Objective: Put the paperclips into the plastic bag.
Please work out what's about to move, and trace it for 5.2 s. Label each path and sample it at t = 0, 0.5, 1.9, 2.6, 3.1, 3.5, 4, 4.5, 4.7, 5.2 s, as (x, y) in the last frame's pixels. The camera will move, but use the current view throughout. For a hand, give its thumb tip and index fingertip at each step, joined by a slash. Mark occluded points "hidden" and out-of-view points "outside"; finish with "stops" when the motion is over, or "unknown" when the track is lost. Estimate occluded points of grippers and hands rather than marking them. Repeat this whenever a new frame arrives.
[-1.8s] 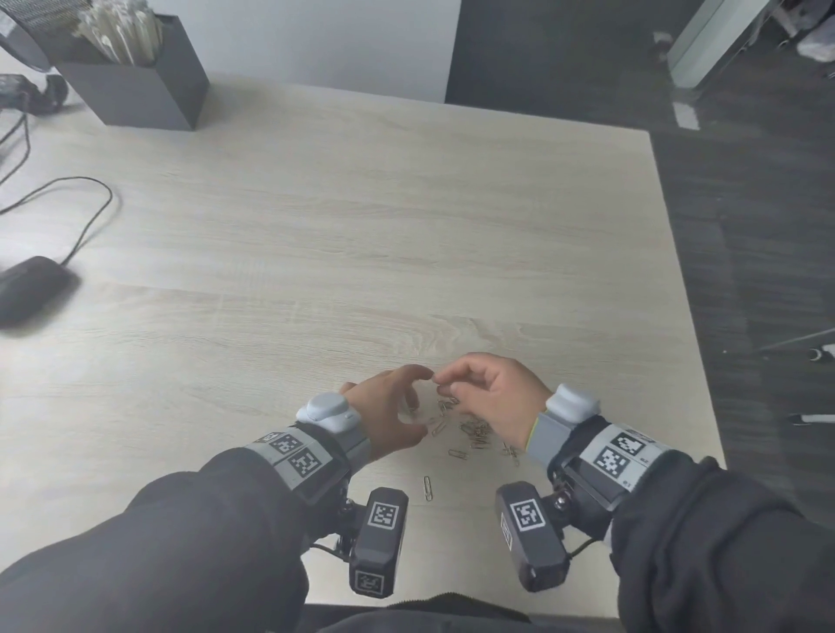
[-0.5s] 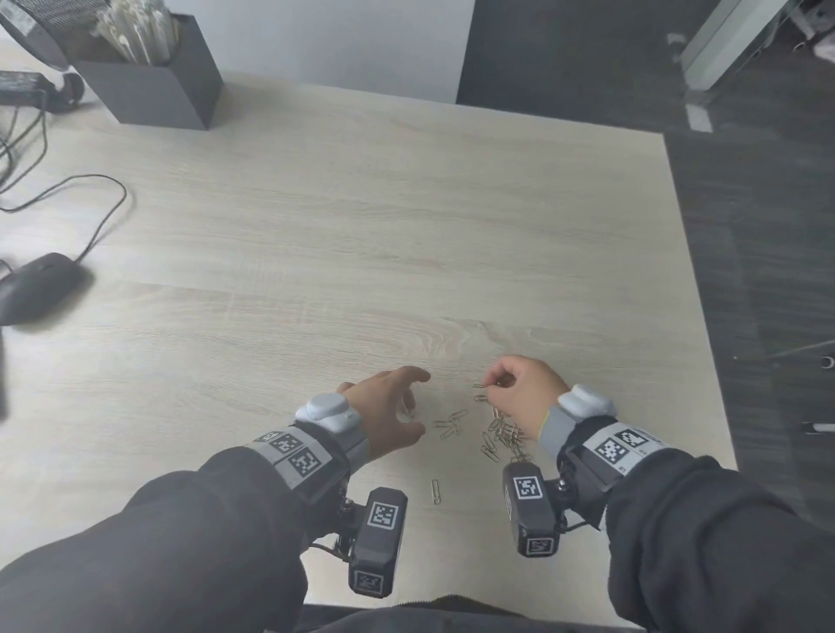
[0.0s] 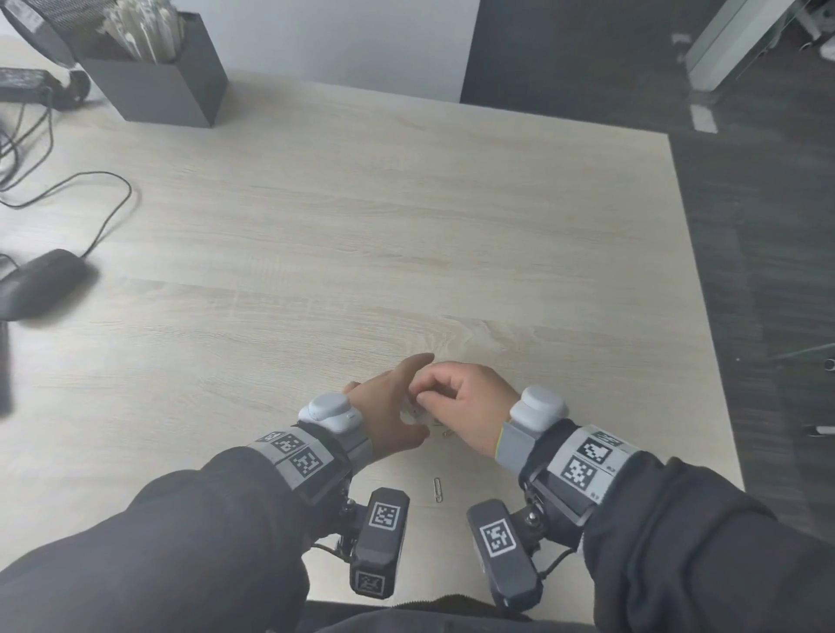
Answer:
small clear plastic bag: (411, 411) (402, 407) (416, 412) (426, 418) (435, 422) (439, 417) (437, 420) stops
bunch of metal paperclips: (476, 425) (455, 422) (504, 424) (497, 434) (491, 433) (496, 431) (501, 429) (492, 419) (497, 420) (481, 412)
left hand: (425, 425)/(429, 352) (414, 420)/(419, 360) (430, 425)/(436, 370) (441, 433)/(450, 377) (448, 441)/(457, 376) (450, 439)/(462, 369) (450, 440)/(463, 377) stops
right hand: (422, 396)/(409, 395) (443, 432)/(440, 420) (485, 453)/(502, 394) (515, 426)/(508, 422) (494, 420)/(489, 419) (461, 403)/(455, 393) (495, 442)/(505, 413) (500, 421)/(497, 420) (510, 421)/(507, 418) (492, 422)/(488, 421)

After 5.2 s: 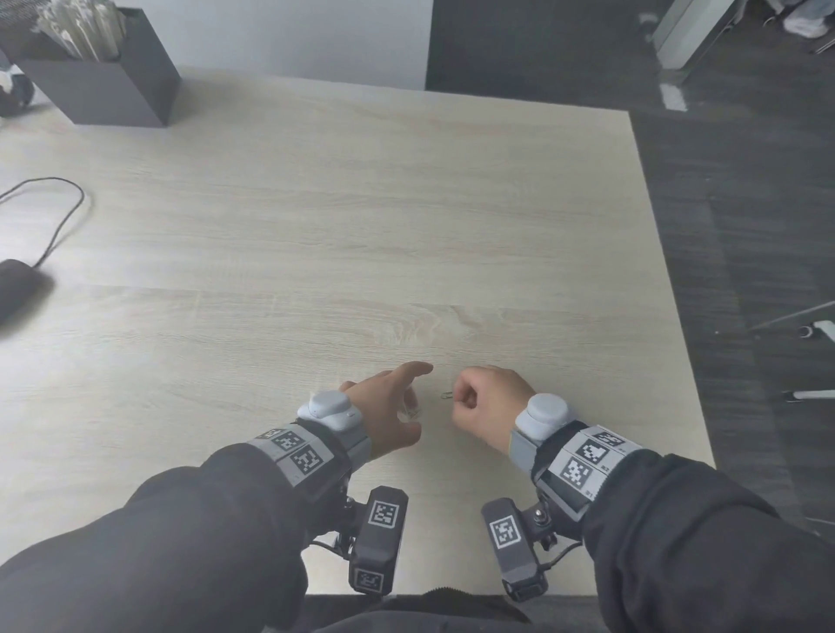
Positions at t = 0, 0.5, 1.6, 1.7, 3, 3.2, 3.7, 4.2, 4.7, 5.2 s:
bunch of metal paperclips: (451, 397) (494, 424) (488, 408) (489, 407) (486, 410) (485, 409) (479, 408) (475, 406) (473, 403) (416, 400)
right hand: (461, 405)/(457, 405) (492, 384)/(482, 377) (501, 409)/(496, 408) (501, 408)/(495, 408) (508, 426)/(512, 422) (515, 414)/(515, 416) (501, 403)/(500, 407) (474, 428)/(461, 391) (487, 399)/(483, 400) (418, 403)/(415, 406)

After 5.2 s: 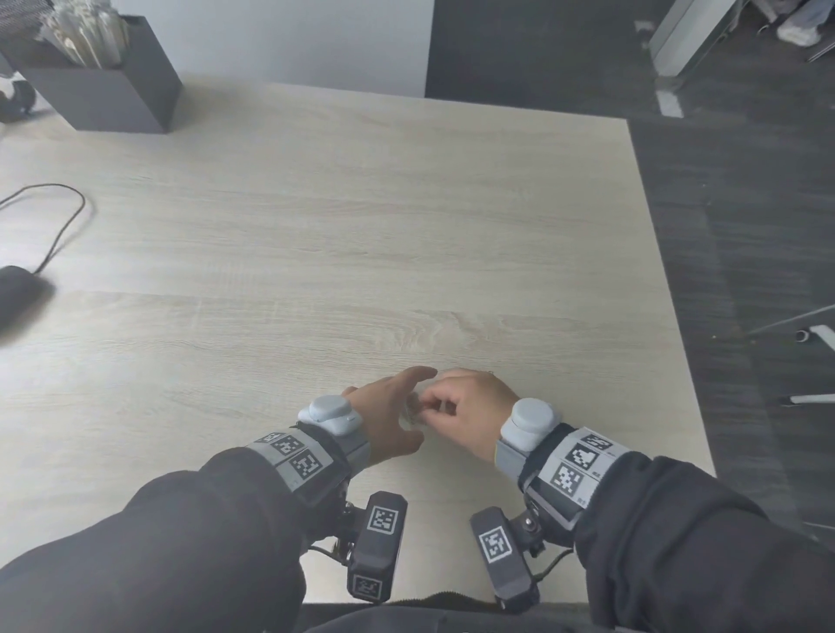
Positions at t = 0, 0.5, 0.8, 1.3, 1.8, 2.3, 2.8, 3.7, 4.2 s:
bunch of metal paperclips: (417, 407) (487, 420) (487, 420) (496, 424) (484, 415) (416, 413) (486, 414) (407, 412) (407, 411)
right hand: (420, 410)/(416, 413) (524, 399)/(486, 377) (518, 406)/(511, 407) (491, 434)/(501, 418) (500, 420)/(494, 419) (418, 414)/(414, 414) (495, 423)/(473, 406) (459, 422)/(459, 420) (442, 414)/(445, 413)

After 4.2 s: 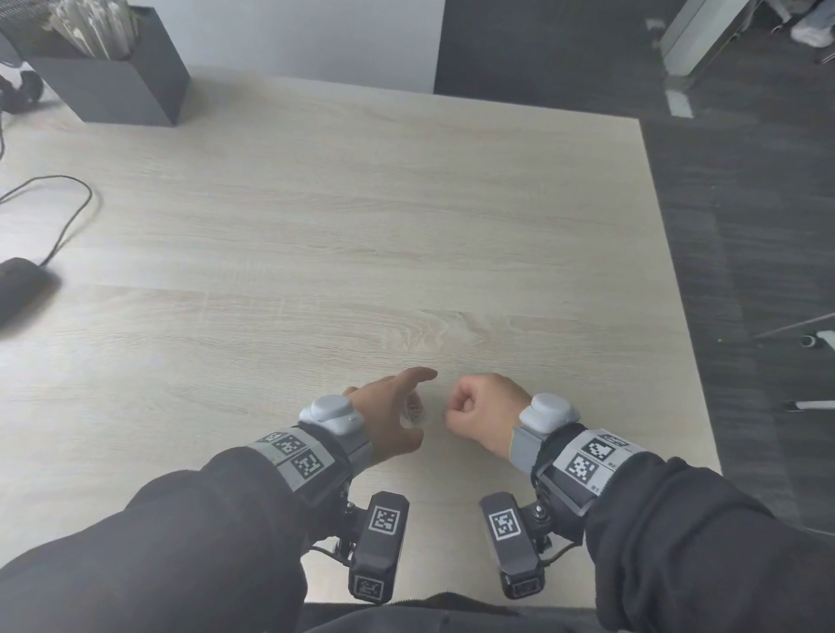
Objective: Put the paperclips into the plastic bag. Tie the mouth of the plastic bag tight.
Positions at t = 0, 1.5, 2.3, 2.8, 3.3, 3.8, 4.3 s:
small clear plastic bag: (412, 411) (402, 419) (405, 420) (407, 420) (407, 411) (414, 402) (419, 393)
bunch of metal paperclips: (414, 411) (394, 432) (397, 434) (399, 435) (396, 425) (403, 416) (408, 406)
left hand: (423, 431)/(437, 369) (411, 366)/(410, 373) (425, 373)/(425, 379) (428, 369)/(427, 374) (429, 375)/(430, 371) (432, 360)/(432, 359) (432, 350)/(422, 352)
right hand: (449, 416)/(452, 415) (430, 378)/(430, 378) (428, 379)/(428, 385) (429, 370)/(429, 380) (440, 377)/(443, 389) (458, 369)/(461, 379) (466, 363)/(467, 378)

